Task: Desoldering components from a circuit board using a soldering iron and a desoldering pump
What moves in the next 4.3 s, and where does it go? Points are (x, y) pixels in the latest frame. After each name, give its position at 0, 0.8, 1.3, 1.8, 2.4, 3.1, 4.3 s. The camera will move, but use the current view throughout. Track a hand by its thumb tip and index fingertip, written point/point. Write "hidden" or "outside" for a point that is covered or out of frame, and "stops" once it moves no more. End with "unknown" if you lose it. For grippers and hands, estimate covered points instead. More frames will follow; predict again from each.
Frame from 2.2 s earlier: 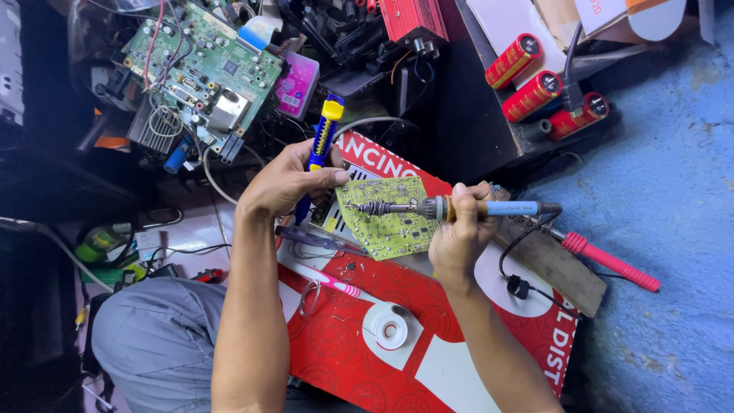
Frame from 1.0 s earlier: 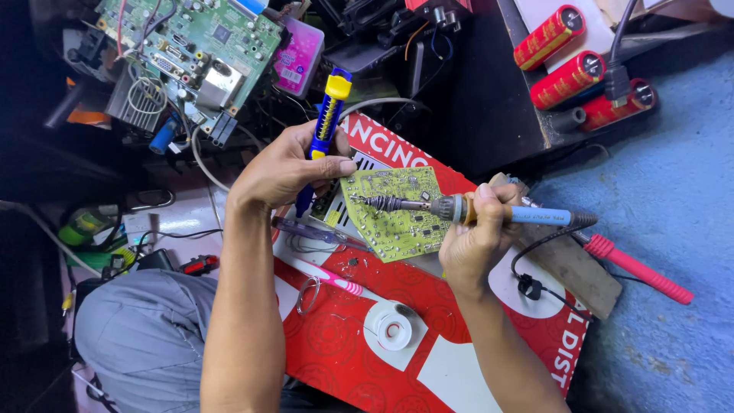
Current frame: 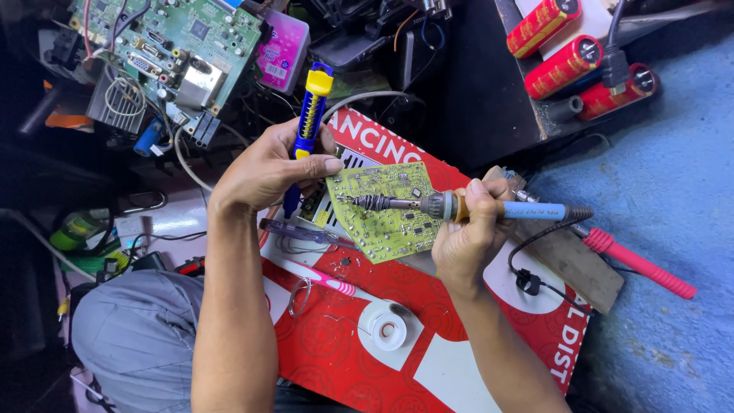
blue and yellow desoldering pump: (305, 138) (304, 137) (303, 137) (303, 136) (303, 138) (290, 140) (293, 140)
left hand: (340, 166)/(335, 150) (337, 167)/(334, 152) (338, 167)/(333, 151) (338, 166)/(333, 150) (338, 168)/(333, 151) (324, 170)/(319, 151) (325, 171)/(319, 153)

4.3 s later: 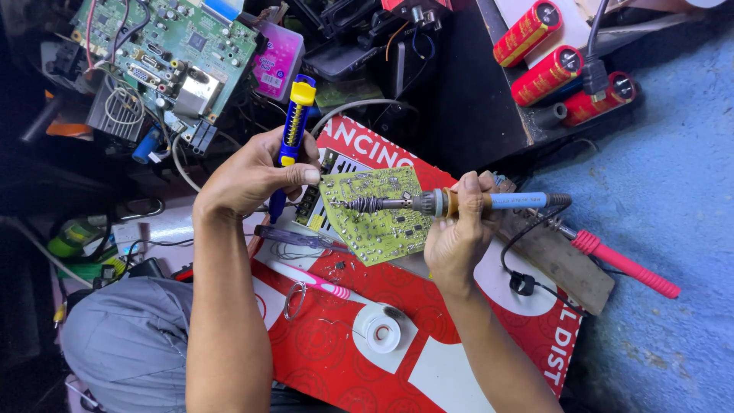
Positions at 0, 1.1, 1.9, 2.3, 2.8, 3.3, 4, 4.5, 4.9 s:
blue and yellow desoldering pump: (290, 147) (289, 148) (289, 147) (289, 146) (268, 128) (183, 176) (210, 169) (213, 173) (152, 174)
left hand: (321, 176)/(315, 159) (320, 179)/(315, 161) (323, 178)/(317, 159) (322, 178)/(318, 159) (306, 149)/(298, 126) (167, 156)/(162, 160) (264, 167)/(246, 167) (253, 172)/(239, 176) (27, 264)/(195, 199)

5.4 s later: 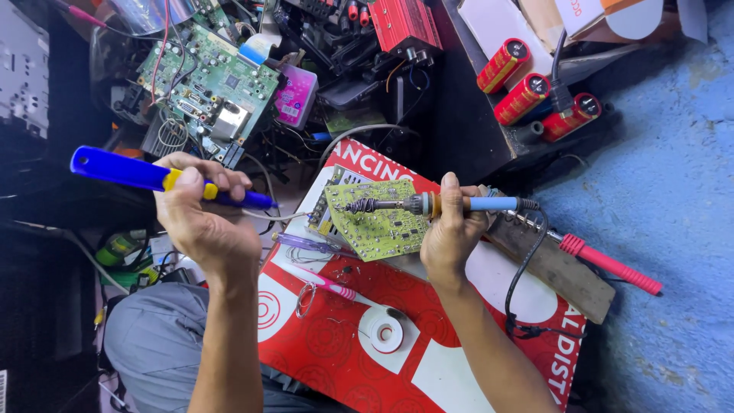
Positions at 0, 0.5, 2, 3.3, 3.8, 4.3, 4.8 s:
blue and yellow desoldering pump: (174, 181) (245, 172) (374, 292) stops
purple tester screwdriver: (317, 245) (317, 245) (316, 246) (261, 229) (233, 203) (255, 215) (251, 225)
left hand: (191, 174)/(198, 168) (284, 160)/(275, 160) (326, 286)/(338, 273) (268, 247)/(262, 219) (211, 201)/(220, 189) (224, 213)/(233, 206) (223, 220)/(232, 214)
right hand: (457, 174)/(451, 197) (454, 175)/(449, 196) (454, 181)/(449, 209) (446, 175)/(444, 202) (448, 175)/(438, 201) (453, 179)/(442, 205) (451, 180)/(440, 209)

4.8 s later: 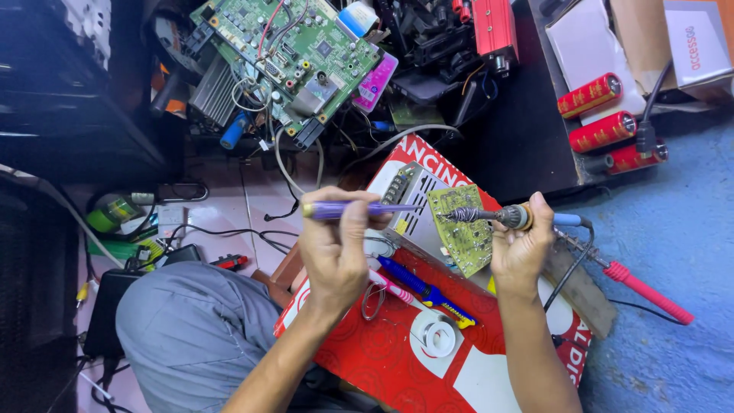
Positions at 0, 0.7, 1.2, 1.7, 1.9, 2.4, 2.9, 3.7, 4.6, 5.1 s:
yellow-green circuit board: (462, 227) (462, 227) (462, 227) (462, 227) (462, 227) (462, 227) (462, 227) (462, 219) (498, 223) (491, 221)
blue-handled soldering iron: (525, 217) (523, 217) (522, 219) (520, 219) (522, 221) (517, 221) (530, 218) (515, 205) (550, 193) (539, 192)
purple tester screwdriver: (359, 210) (369, 226) (373, 231) (368, 221) (360, 213) (361, 211) (392, 225) (375, 219) (447, 245) (449, 234)
left hand: (359, 203)/(359, 197) (357, 220)/(353, 217) (366, 226)/(356, 220) (363, 216)/(355, 211) (355, 206)/(347, 201) (356, 203)/(347, 200) (400, 224)/(384, 217) (381, 216)/(372, 210) (457, 249)/(438, 238) (460, 236)/(440, 228)
right hand: (540, 191)/(523, 218) (536, 191)/(526, 215) (536, 191)/(533, 220) (538, 194)/(537, 221) (538, 194)/(533, 221) (540, 199)/(532, 217) (566, 199)/(539, 208) (529, 223)/(541, 194) (505, 241)/(541, 200) (493, 246)/(532, 195)

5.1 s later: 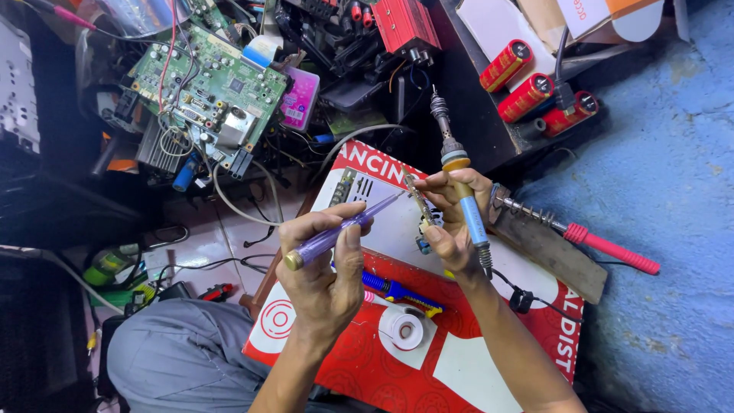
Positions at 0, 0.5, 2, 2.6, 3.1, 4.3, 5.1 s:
yellow-green circuit board: (421, 206) (424, 203) (390, 215) (388, 217) (415, 207) (420, 215) (404, 213)
blue-handled soldering iron: (456, 170) (459, 165) (423, 184) (422, 187) (446, 169) (448, 173) (435, 178)
purple tester screwdriver: (342, 229) (338, 225) (293, 218) (300, 230) (321, 238) (367, 255) (313, 239)
left hand: (349, 229)/(334, 225) (346, 225)/(332, 221) (288, 217)/(281, 210) (315, 226)/(296, 219) (331, 239)/(315, 230) (394, 254)/(366, 243) (322, 229)/(307, 228)
right hand: (422, 230)/(455, 174) (442, 223)/(465, 168) (376, 246)/(406, 196) (378, 245)/(406, 199) (418, 231)/(438, 180) (433, 237)/(443, 182) (398, 247)/(419, 194)

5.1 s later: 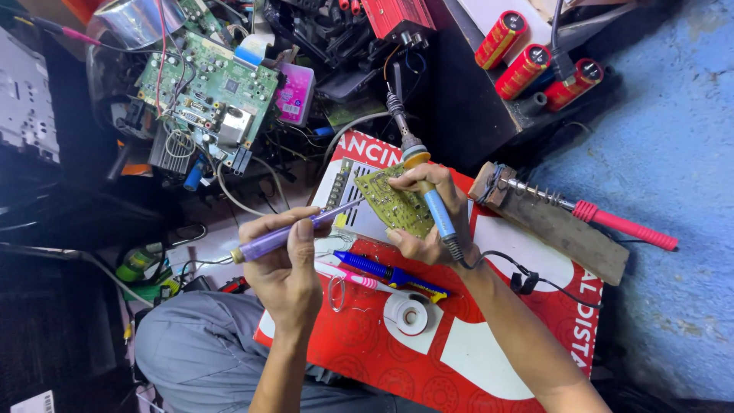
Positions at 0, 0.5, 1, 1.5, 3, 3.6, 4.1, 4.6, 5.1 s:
yellow-green circuit board: (395, 202) (378, 204) (380, 199) (394, 207) stops
blue-handled soldering iron: (419, 165) (406, 168) (418, 166) (451, 172) (468, 186) stops
purple tester screwdriver: (295, 232) (277, 216) (285, 202) (291, 204) (293, 191) (292, 191) (292, 188) (292, 187) (295, 178)
left hand: (302, 222)/(289, 221) (304, 202)/(298, 201) (304, 189)/(300, 190) (324, 185)/(321, 191) (318, 180)/(316, 184) (317, 181)/(313, 184) (315, 182)/(312, 183) (315, 181)/(314, 184) (320, 175)/(316, 179)
right hand: (385, 237)/(404, 182) (368, 233)/(390, 183) (370, 228)/(402, 179) (451, 197)/(437, 171) (504, 175)/(469, 176) (469, 170)/(469, 177) (473, 174)/(472, 182) stops

